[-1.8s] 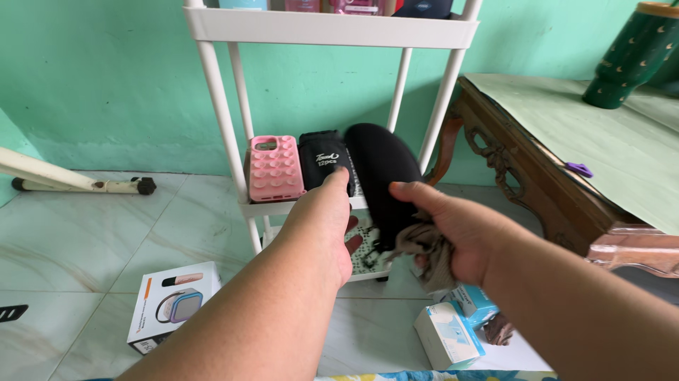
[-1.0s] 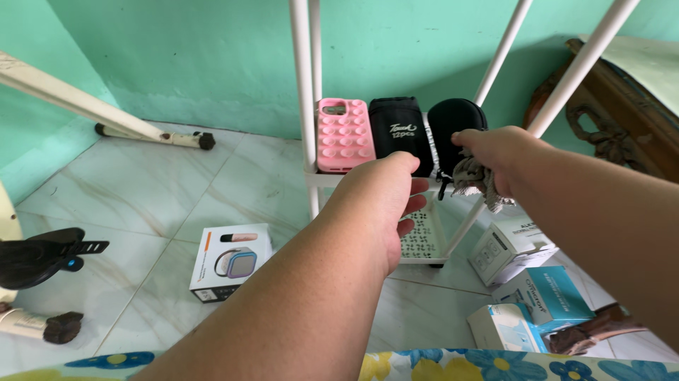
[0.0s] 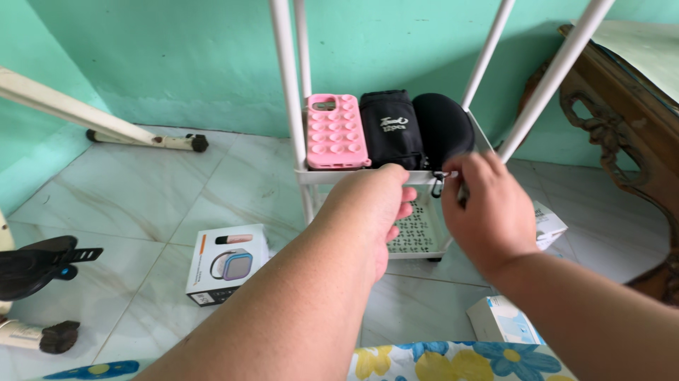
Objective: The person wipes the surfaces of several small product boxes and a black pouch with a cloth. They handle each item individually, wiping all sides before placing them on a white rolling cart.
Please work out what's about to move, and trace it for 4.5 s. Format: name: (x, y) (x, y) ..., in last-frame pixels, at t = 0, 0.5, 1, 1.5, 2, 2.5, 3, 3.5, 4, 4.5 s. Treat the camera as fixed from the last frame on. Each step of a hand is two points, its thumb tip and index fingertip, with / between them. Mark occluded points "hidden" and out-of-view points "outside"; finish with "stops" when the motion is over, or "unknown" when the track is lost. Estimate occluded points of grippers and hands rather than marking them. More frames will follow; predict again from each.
gray-brown cleaning cloth: (463, 194) (542, 291) (577, 267) (613, 242) (633, 244) outside (573, 124) (546, 174) (540, 175) (567, 155)
white Alkindo face mask box: (548, 225) (548, 225) (548, 225) (530, 206) (622, 187) hidden hidden hidden hidden hidden
left hand: (405, 177)/(406, 181) (432, 189)/(435, 196) (455, 191)/(458, 196) (461, 194)/(460, 196) (493, 198)/(492, 210) (601, 227)/(476, 140) (489, 119)/(416, 126) (438, 89)/(390, 116) (452, 104)/(407, 139) (470, 104)/(418, 130)
right hand: (450, 179)/(452, 174) (544, 261)/(525, 238) (562, 251)/(545, 239) (548, 233)/(535, 220) (590, 211)/(580, 200) outside/(650, 172) (551, 193)/(525, 111) (534, 262)/(510, 121) (571, 208)/(531, 125) (592, 175)/(558, 94)

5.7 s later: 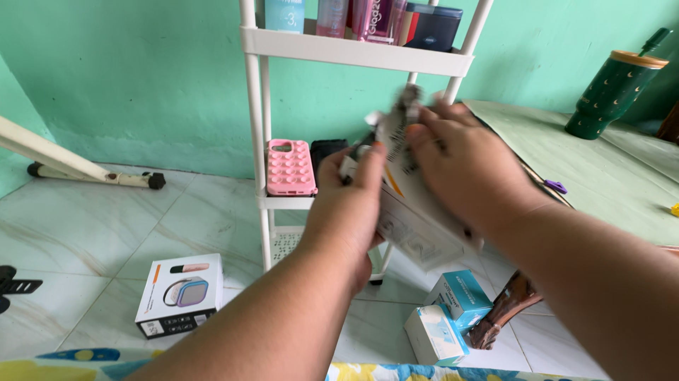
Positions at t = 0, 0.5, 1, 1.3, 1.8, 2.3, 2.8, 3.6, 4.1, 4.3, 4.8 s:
gray-brown cleaning cloth: (410, 106) (399, 105) (379, 125) (434, 110) (406, 122) (376, 167) (365, 194) (526, 226) (387, 121) (417, 128) (445, 130)
white Alkindo face mask box: (408, 201) (408, 199) (394, 188) (405, 180) (405, 193) (385, 191) (384, 179) (435, 226) (397, 204) (400, 203) (407, 199)
left hand: (381, 143)/(357, 154) (380, 145)/(352, 147) (367, 146)/(336, 152) (378, 148)/(340, 142) (379, 142)/(354, 138) (358, 146)/(343, 153) (343, 147)/(333, 159) (409, 165)/(351, 135) (429, 193)/(371, 119) (426, 189)/(358, 117) (429, 199)/(362, 124)
right hand: (405, 130)/(402, 101) (400, 146)/(400, 120) (396, 175)/(389, 145) (421, 149)/(423, 115) (411, 171)/(406, 134) (404, 215)/(397, 196) (393, 233)/(384, 194) (505, 164)/(465, 161) (402, 152)/(389, 145) (418, 142)/(404, 137) (436, 139)/(433, 138)

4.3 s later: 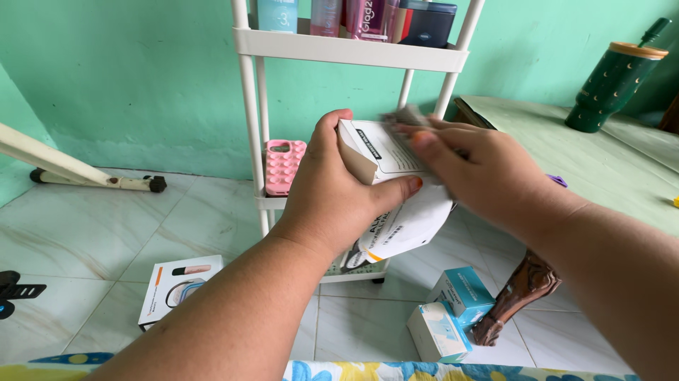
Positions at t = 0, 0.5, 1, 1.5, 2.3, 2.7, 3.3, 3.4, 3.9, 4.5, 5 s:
gray-brown cleaning cloth: (408, 119) (437, 120) (433, 116) (420, 123) (419, 128) (470, 183) (419, 173) (440, 186) (466, 186) (470, 193) (450, 222)
white Alkindo face mask box: (393, 196) (399, 192) (402, 198) (405, 202) (397, 203) (402, 208) (407, 216) (401, 213) (403, 211) (412, 212) (398, 217)
left hand: (418, 181)/(347, 109) (422, 191)/(352, 115) (422, 182)/(351, 117) (432, 189)/(359, 123) (414, 189)/(350, 125) (416, 183)/(350, 125) (420, 193)/(360, 137) (416, 178)/(351, 126) (413, 179)/(349, 127) (442, 198)/(376, 120) (438, 205)/(377, 126)
right hand: (409, 133)/(395, 128) (428, 129)/(426, 129) (431, 127)/(430, 132) (421, 136)/(424, 152) (426, 141)/(427, 151) (444, 138)/(445, 151) (400, 144)/(379, 138) (417, 141)/(399, 150) (434, 162)/(434, 151) (407, 137)/(405, 120) (404, 146)/(380, 116)

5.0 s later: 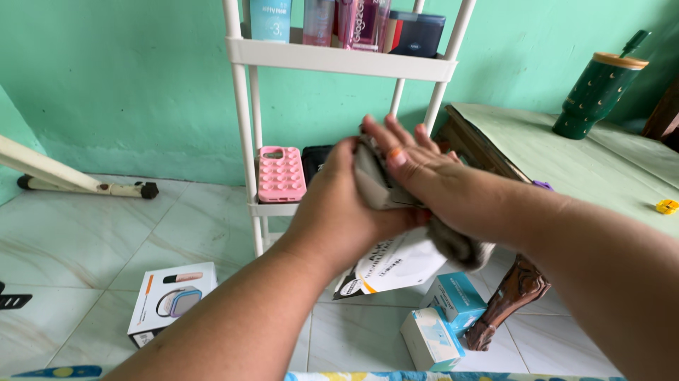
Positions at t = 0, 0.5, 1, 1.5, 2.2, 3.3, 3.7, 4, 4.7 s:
gray-brown cleaning cloth: (446, 233) (444, 232) (465, 235) (473, 226) (444, 217) (400, 216) (395, 235) (435, 211) (440, 248)
white Alkindo face mask box: (395, 228) (396, 232) (396, 231) (404, 226) (387, 237) (368, 206) (366, 209) (395, 207) (373, 198)
left hand: (434, 216)/(375, 138) (427, 214)/(374, 156) (428, 212)/(360, 142) (429, 215)/(367, 143) (421, 234)/(389, 144) (376, 172)/(339, 158) (361, 176)/(332, 153) (384, 193)/(356, 164) (367, 175)/(335, 164)
right hand: (401, 158)/(378, 128) (403, 151)/(387, 157) (416, 149)/(394, 155) (422, 148)/(408, 154) (410, 263)/(416, 163) (393, 167)/(381, 146) (389, 193)/(371, 154) (417, 162)/(417, 124) (415, 195)/(401, 177)

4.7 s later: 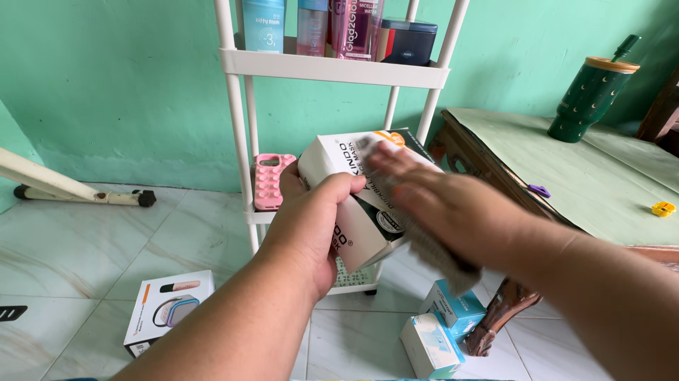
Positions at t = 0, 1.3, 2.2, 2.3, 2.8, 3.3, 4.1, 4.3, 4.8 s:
gray-brown cleaning cloth: (435, 246) (390, 256) (434, 225) (453, 218) (465, 216) (481, 207) (490, 209) (470, 203) (465, 218)
white Alkindo face mask box: (368, 196) (372, 208) (391, 209) (397, 217) (402, 211) (406, 214) (410, 220) (398, 228) (397, 210)
left hand: (362, 173)/(329, 161) (339, 165)/(320, 174) (432, 204)/(367, 113) (424, 201)/(352, 119) (423, 198)/(347, 117) (432, 202)/(368, 111) (433, 211)/(385, 116) (406, 177)/(373, 134) (376, 157)/(353, 138)
right hand: (410, 193)/(396, 175) (384, 209)/(378, 162) (426, 141)/(386, 150) (443, 142)/(411, 149) (452, 141)/(427, 160) (444, 132)/(425, 154) (449, 119)/(427, 143) (485, 125)/(456, 147) (471, 142)/(443, 184)

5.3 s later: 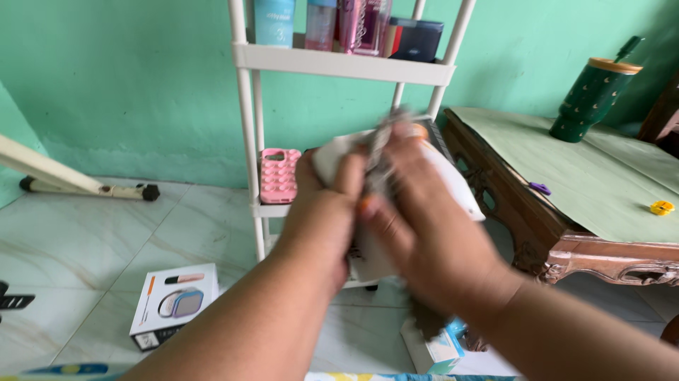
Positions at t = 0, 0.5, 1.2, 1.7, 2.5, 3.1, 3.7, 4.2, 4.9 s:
gray-brown cleaning cloth: (382, 180) (371, 200) (463, 212) (453, 216) (377, 282) (371, 263) (369, 263) (392, 263) (402, 261)
white Alkindo face mask box: (393, 190) (383, 190) (378, 191) (354, 193) (329, 259) (333, 244) (333, 235) (342, 231) (353, 224)
left hand: (360, 142)/(340, 143) (333, 151)/(317, 154) (343, 138)/(332, 150) (302, 148)/(286, 170) (311, 272)/(294, 265) (315, 247)/(305, 248) (319, 235)/(316, 236) (327, 222)/(319, 226) (338, 210)/(333, 211)
right hand: (379, 203)/(396, 144) (375, 212)/(375, 154) (445, 153)/(444, 154) (458, 174)/(453, 203) (353, 262)/(358, 270) (357, 249)/(362, 248) (359, 249)/(358, 248) (385, 249)/(386, 250) (393, 248)/(394, 250)

